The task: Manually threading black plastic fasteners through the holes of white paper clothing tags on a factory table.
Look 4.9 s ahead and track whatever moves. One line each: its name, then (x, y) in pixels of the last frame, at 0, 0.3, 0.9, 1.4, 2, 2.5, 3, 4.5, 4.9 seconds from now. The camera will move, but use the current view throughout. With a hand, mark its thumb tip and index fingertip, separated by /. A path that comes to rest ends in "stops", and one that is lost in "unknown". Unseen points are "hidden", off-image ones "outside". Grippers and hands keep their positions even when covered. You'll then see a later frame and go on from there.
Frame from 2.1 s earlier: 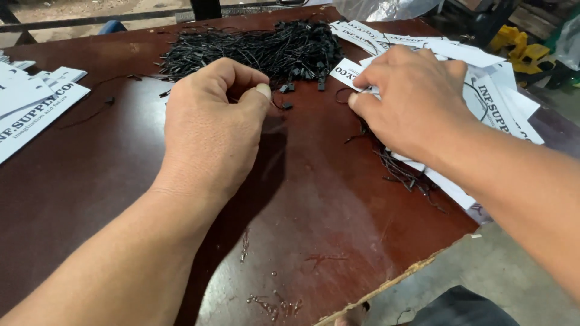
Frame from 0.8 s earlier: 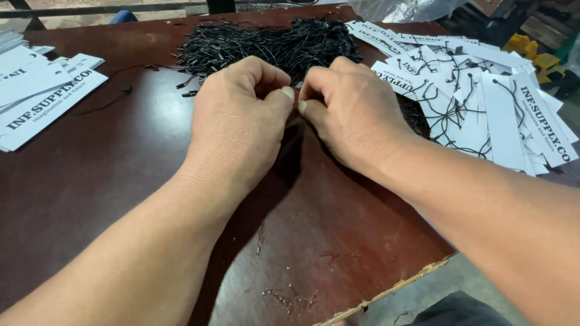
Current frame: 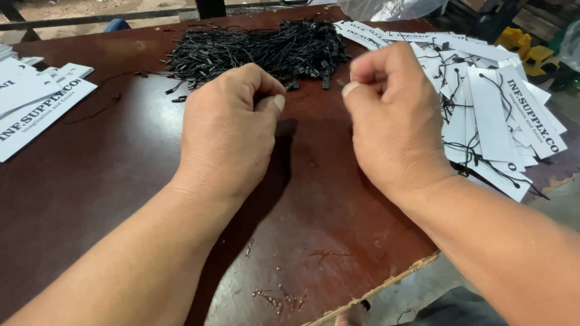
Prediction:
white paper clothing tag: (43, 118) (43, 118) (43, 118) (43, 118) (43, 118) (43, 118) (43, 118) (308, 77) (310, 138)
black string tag fastener: hidden hidden (338, 110) (353, 114) (294, 94) (290, 98) hidden (323, 117) (335, 128)
left hand: (273, 100)/(284, 103) (284, 105)/(297, 99) (265, 99)/(277, 98) (255, 97)/(269, 95) (281, 104)/(291, 86) (286, 111)/(300, 96) (203, 83)/(202, 76) (295, 91)/(312, 106) (321, 113)/(347, 111)
right hand: (359, 90)/(358, 82) (299, 132)/(296, 115) (360, 86)/(354, 99) (373, 82)/(360, 94) (316, 113)/(306, 102) (299, 126)/(310, 133) (317, 118)/(316, 136) (341, 86)/(342, 105) (334, 93)/(337, 102)

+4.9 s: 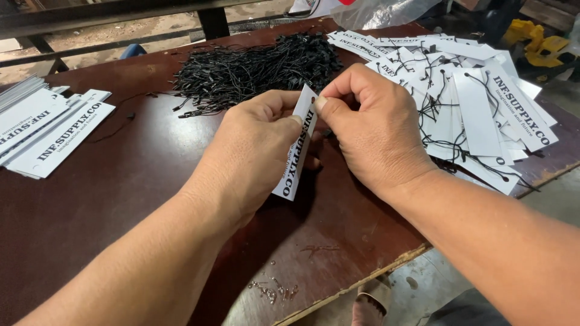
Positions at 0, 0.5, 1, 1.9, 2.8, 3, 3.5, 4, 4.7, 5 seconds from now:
white paper clothing tag: (297, 143) (311, 146) (342, 140) (326, 128) (340, 111) (351, 88) (409, 90) hidden hidden hidden
black string tag fastener: (324, 132) hidden hidden (290, 83) (340, 87) (354, 88) (399, 75) hidden hidden hidden
left hand: (306, 120)/(330, 116) (309, 129)/(331, 104) (304, 106)/(304, 114) (221, 73)/(204, 76) (297, 139)/(290, 144) (323, 166)/(321, 176) (145, 126)/(131, 121) (134, 134)/(130, 133) (131, 136)/(118, 129) (151, 113)/(137, 121)
right hand: (321, 101)/(323, 109) (330, 97)/(331, 106) (311, 107)/(304, 117) (332, 101)/(348, 120) (354, 76)/(359, 86) (371, 55)/(372, 59) (431, 38)/outside (361, 106)/(348, 81) (352, 115)/(336, 109) (347, 118)/(333, 114)

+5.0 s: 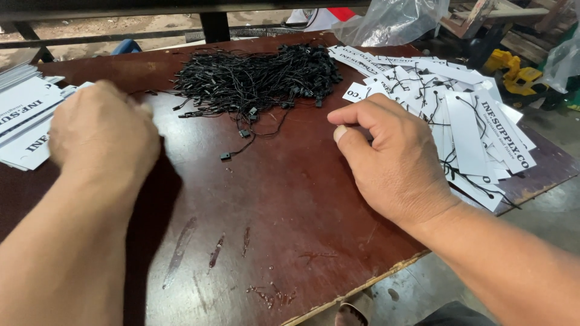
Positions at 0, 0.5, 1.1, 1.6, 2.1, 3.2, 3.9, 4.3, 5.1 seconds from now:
black string tag fastener: hidden hidden (267, 109) (355, 120) (323, 143) (315, 153) (315, 150) (321, 145) (314, 144)
left hand: (147, 110)/(131, 117) (307, 118)/(296, 120) (198, 68)/(188, 58) (280, 115)/(275, 75) (326, 148)/(314, 157) (309, 130)/(306, 146) (311, 136)/(306, 150) (310, 147)/(312, 154) (311, 128)/(300, 153)
right hand: (346, 129)/(332, 124) (312, 169)/(303, 131) (329, 129)/(328, 140) (359, 109)/(338, 101) (331, 137)/(311, 115) (320, 127)/(333, 164) (319, 120)/(337, 164) (321, 130)/(319, 146) (316, 146)/(319, 151)

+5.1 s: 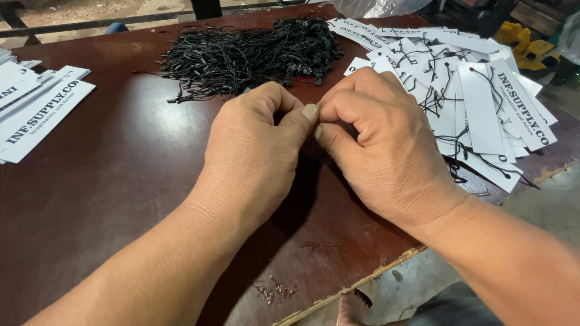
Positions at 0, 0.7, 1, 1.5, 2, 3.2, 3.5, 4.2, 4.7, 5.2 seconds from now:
white paper clothing tag: (43, 120) (43, 120) (43, 120) (54, 110) (51, 96) (309, 80) (307, 97) (323, 151) (309, 171) (313, 179)
black string tag fastener: (317, 122) (319, 125) (305, 134) (311, 132) (312, 131) (320, 148) (327, 101) hidden hidden hidden
left hand: (313, 107)/(301, 135) (316, 105)/(299, 139) (295, 92)/(291, 124) (56, 117)/outside (40, 97)/(32, 102) (294, 90)/(290, 56) (288, 79)/(278, 68) (324, 105)/(332, 114) (324, 106)/(332, 119) (333, 113)/(327, 127)
right hand: (319, 127)/(322, 132) (324, 135)/(327, 144) (316, 127)/(323, 139) (337, 114)/(342, 138) (338, 114)/(342, 135) (331, 113)/(332, 125) (336, 107)/(337, 117) (327, 110)/(334, 127) (325, 114)/(330, 129) (319, 124)/(328, 137)

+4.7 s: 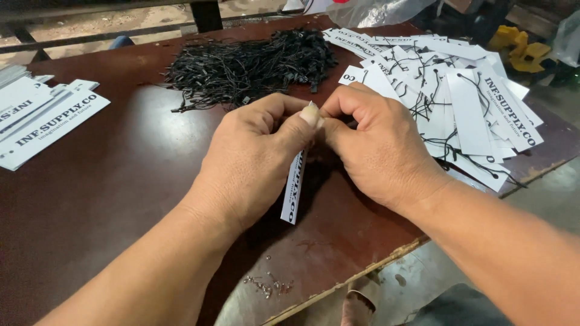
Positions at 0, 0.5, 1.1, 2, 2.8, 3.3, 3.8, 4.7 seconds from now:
white paper clothing tag: (296, 172) (299, 179) (295, 170) (298, 181) (317, 128) (328, 104) (326, 97) (454, 38)
black string tag fastener: hidden hidden hidden hidden (294, 92) (336, 77) (316, 98) (450, 6)
left hand: (313, 113)/(323, 125) (322, 120)/(318, 133) (306, 117)/(319, 134) (301, 123)/(299, 141) (240, 85)/(240, 96) (216, 86)/(203, 94) (265, 102)/(266, 106) (293, 119)/(313, 108)
right hand: (317, 120)/(322, 134) (311, 129)/(320, 142) (317, 119)/(319, 134) (305, 130)/(313, 139) (346, 102)/(359, 125) (361, 85)/(367, 106) (366, 87)/(371, 97) (479, 3)/(471, 3)

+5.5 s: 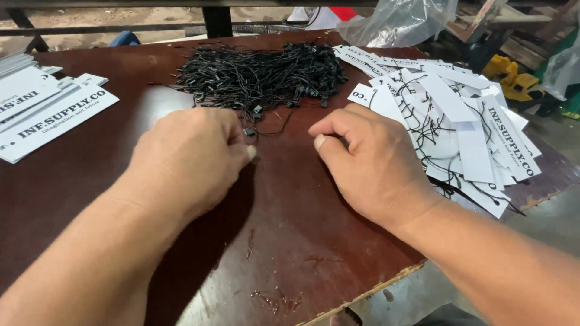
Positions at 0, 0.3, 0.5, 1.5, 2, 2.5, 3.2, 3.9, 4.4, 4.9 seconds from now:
black string tag fastener: hidden hidden hidden (270, 124) (313, 128) (344, 104) (273, 132) (305, 130) (293, 132) (293, 139)
left hand: (248, 151)/(230, 165) (284, 137)/(283, 145) (287, 141)/(290, 134) (246, 125)/(258, 120) (293, 144)/(312, 106) (270, 109)/(282, 110) (256, 97)/(263, 105) (286, 128)/(295, 134) (289, 125)/(282, 147) (289, 125)/(279, 152)
right hand: (326, 137)/(314, 138) (298, 150)/(290, 134) (304, 149)/(291, 148) (295, 139)/(307, 142) (334, 128)/(333, 138) (413, 105)/(408, 113) (375, 114)/(367, 116) (328, 137)/(318, 131) (298, 139)/(294, 131) (294, 146)/(292, 148)

